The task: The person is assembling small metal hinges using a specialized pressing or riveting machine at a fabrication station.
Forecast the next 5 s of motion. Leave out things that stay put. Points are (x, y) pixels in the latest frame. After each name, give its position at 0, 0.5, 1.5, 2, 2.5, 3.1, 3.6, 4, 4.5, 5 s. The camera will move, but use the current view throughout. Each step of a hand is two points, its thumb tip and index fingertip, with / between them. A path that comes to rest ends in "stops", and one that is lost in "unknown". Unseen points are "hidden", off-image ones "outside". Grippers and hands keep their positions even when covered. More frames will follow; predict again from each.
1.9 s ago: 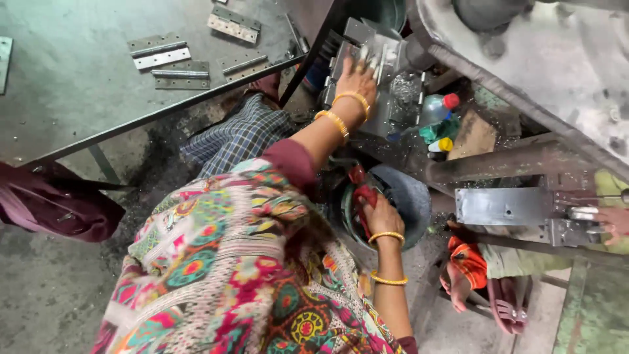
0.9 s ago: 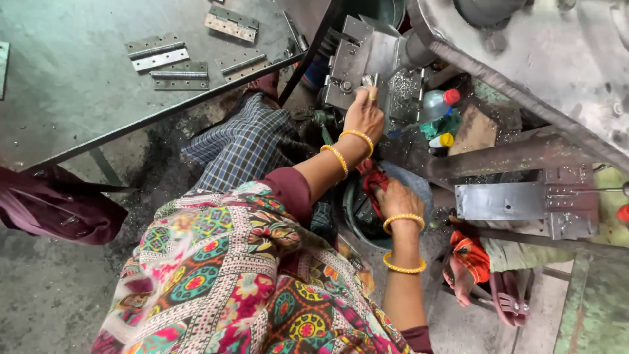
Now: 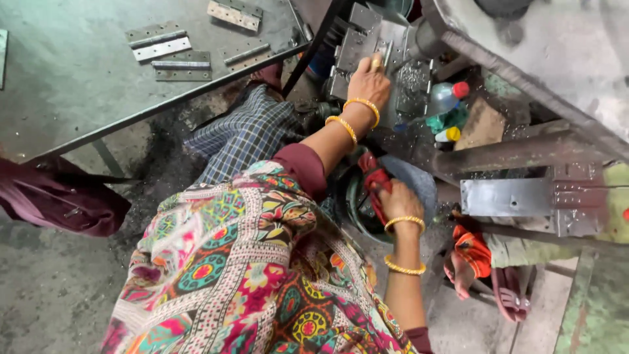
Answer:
crank handle wrapped in red cloth: (376, 182) (370, 188) (366, 186) (366, 186) (366, 189) (357, 193) (356, 196) (358, 196) (360, 198) (367, 185)
steel hinge: (384, 57) (383, 44) (392, 44) (392, 44) (382, 49) (384, 39) (386, 34) (391, 18) hidden hidden
dull steel hinge: (246, 54) (246, 54) (253, 53) (381, 74) (373, 81) (370, 79) (374, 73) (381, 59) (388, 49) (398, 102)
left hand: (382, 90)/(375, 88) (380, 83)/(374, 70) (256, 48)/(256, 39) (384, 95)/(380, 93) (378, 111)/(367, 108) (369, 115)/(358, 114) (371, 99)/(363, 90) (377, 87)/(369, 81) (379, 78)/(377, 70) (396, 117)/(401, 108)
right hand: (371, 189)/(384, 194) (368, 192)/(384, 189) (363, 187)/(374, 189) (363, 186)/(375, 183) (362, 193)/(375, 191) (359, 194)/(373, 190) (357, 200)/(370, 197) (359, 198)/(373, 195) (357, 202)/(372, 201) (376, 175)/(377, 187)

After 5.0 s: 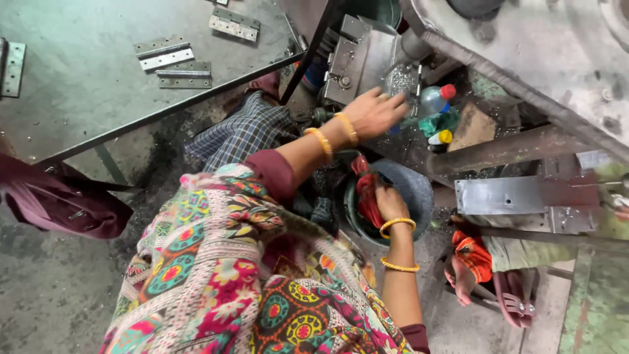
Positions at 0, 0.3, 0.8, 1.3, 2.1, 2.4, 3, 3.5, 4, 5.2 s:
crank handle wrapped in red cloth: (367, 187) (367, 189) (363, 198) (360, 195) (360, 194) (360, 191) (383, 196) (372, 184) (371, 187) (366, 200)
dull steel hinge: (393, 104) (378, 89) (376, 90) (375, 74) (381, 52) (377, 54) (377, 54) (377, 54) (382, 53) hidden
two-tone steel hinge: (235, 25) (235, 25) (235, 25) (235, 25) (235, 25) (222, 14) (361, 86) (368, 98) (370, 85) (376, 69)
left hand: (392, 118)/(396, 110) (380, 115)/(372, 115) (371, 110)/(363, 108) (375, 102)/(367, 102) (371, 82)/(366, 73) (273, 42)/(272, 38) (343, 90)/(341, 80) (367, 120)/(359, 116) (371, 106)/(365, 101) (368, 87)/(368, 80)
right hand: (375, 177)/(376, 189) (378, 179)/(380, 195) (358, 197)/(373, 198) (359, 199)/(364, 198) (357, 193)/(374, 192) (355, 195)/(370, 196) (355, 119)/(354, 113) (369, 198)/(384, 192) (370, 199)/(379, 195) (364, 207)/(379, 204)

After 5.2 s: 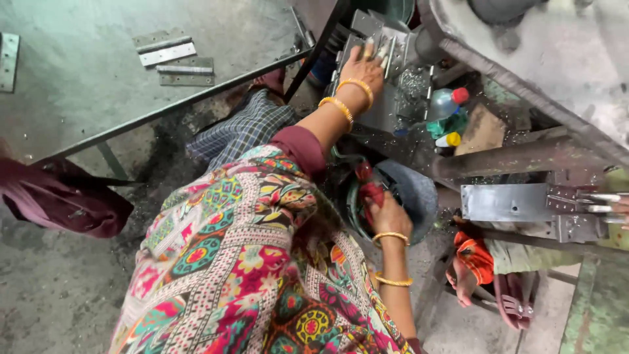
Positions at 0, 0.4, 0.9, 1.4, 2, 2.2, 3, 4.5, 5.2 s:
crank handle wrapped in red cloth: (371, 193) (360, 198) (377, 180) (380, 179) (380, 179) (377, 176) (370, 193) (362, 193) (365, 196)
two-tone steel hinge: (385, 55) (381, 50) (408, 73) (388, 112) (373, 94) (375, 84) (382, 80) (389, 56) (389, 56)
steel hinge with a bright leaf: (164, 47) (164, 47) (164, 47) (164, 47) (164, 47) (164, 47) (164, 47) (193, 72) (386, 100)
dark steel hinge: (186, 72) (186, 72) (186, 72) (186, 72) (186, 72) (186, 72) (186, 72) (197, 82) (196, 78)
left hand: (376, 77)/(376, 70) (378, 76)/(378, 67) (410, 107)/(416, 97) (377, 128)/(382, 115) (375, 120)/(370, 113) (376, 113)/(368, 109) (380, 101)/(373, 100) (192, 87)/(192, 68) (390, 118)/(389, 111)
right hand: (369, 200)/(383, 197) (364, 206)/(380, 199) (376, 185)/(391, 184) (374, 185)/(388, 182) (380, 184)/(392, 179) (377, 190)/(389, 188) (371, 200)/(383, 197) (361, 198)/(372, 195) (360, 200)/(371, 196)

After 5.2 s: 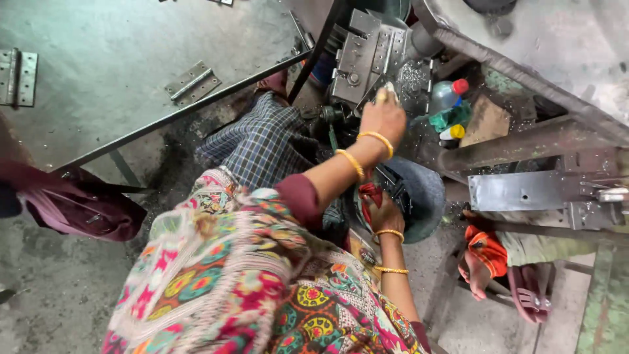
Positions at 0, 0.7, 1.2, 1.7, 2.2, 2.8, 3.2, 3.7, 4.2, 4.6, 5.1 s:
crank handle wrapped in red cloth: (370, 194) (373, 194) (376, 196) (385, 192) (381, 180) (386, 174) (370, 195) (373, 192) (376, 193) (370, 194) (380, 187)
two-tone steel hinge: (389, 51) (402, 40) (397, 32) hidden hidden hidden hidden hidden hidden hidden hidden
steel hinge with a bright leaf: (388, 95) (386, 79) (386, 70) (389, 59) (378, 68) (385, 90) (380, 80) (383, 81) (383, 82) (380, 79) (383, 67)
left hand: (393, 113)/(391, 106) (382, 110)/(373, 108) (383, 99)/(374, 99) (384, 87)/(378, 82) (373, 103)/(371, 88) (386, 109)/(382, 102) (386, 109)/(376, 104) (379, 109)/(371, 107) (382, 111)/(373, 110) (377, 104)/(367, 103) (383, 92)/(373, 93)
right hand: (366, 197)/(377, 193) (378, 199)/(383, 207) (377, 200)/(388, 196) (382, 198)/(393, 194) (380, 189)/(393, 185) (390, 183)/(401, 176) (373, 198)/(389, 194) (367, 198)/(382, 192) (378, 199)/(391, 191) (376, 199)/(385, 194) (380, 190)/(390, 188)

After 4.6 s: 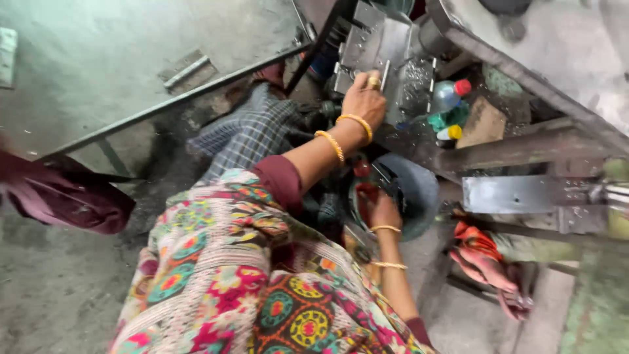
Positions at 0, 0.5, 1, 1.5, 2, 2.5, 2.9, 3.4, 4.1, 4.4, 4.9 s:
crank handle wrapped in red cloth: (366, 193) (377, 185) (377, 182) (367, 191) (364, 190) (364, 189) (370, 191) (370, 195) (368, 193) (380, 184) (369, 192)
steel hinge with a bright leaf: (381, 76) (384, 64) (384, 56) (395, 38) (391, 47) (391, 47) (391, 47) (399, 43) (401, 27) hidden hidden
dark steel hinge: (187, 73) (187, 73) (187, 73) (187, 73) (173, 75) (266, 60) (378, 104) (382, 82) (385, 69) (386, 64) (394, 42)
left hand: (377, 102)/(367, 101) (383, 89)/(373, 90) (379, 93)/(370, 89) (388, 80)/(381, 70) (194, 77)/(163, 43) (269, 78)/(265, 63) (381, 129)/(374, 121) (378, 100)/(373, 94) (385, 96)/(378, 88) (387, 91)/(378, 87) (389, 79)/(383, 69)
right hand: (372, 198)/(381, 193) (376, 189)/(386, 187) (374, 191)/(386, 190) (368, 192)/(384, 188) (359, 193)/(377, 193) (356, 192)/(366, 188) (369, 196)/(383, 190) (367, 196)/(380, 191) (365, 195)/(381, 192) (373, 192)/(386, 192) (374, 197)/(387, 190)

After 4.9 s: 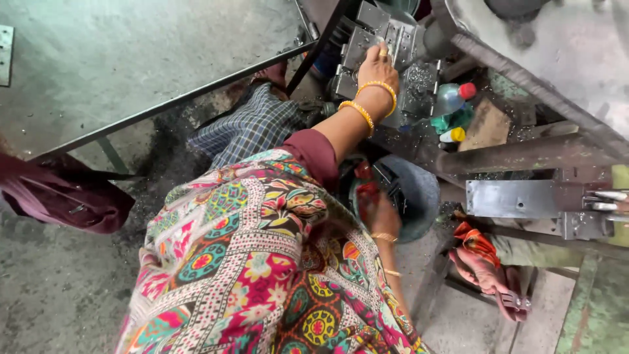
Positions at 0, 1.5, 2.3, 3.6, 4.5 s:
crank handle wrapped in red cloth: (368, 193) (380, 184) (367, 191) (367, 195) (373, 194)
dark steel hinge: (397, 42) (385, 103) (388, 80) (389, 58) (395, 43)
left hand: (390, 81)/(384, 71) (378, 125)/(370, 120) (380, 111)/(370, 108) (386, 91)/(377, 89) (283, 5)/(277, 3)

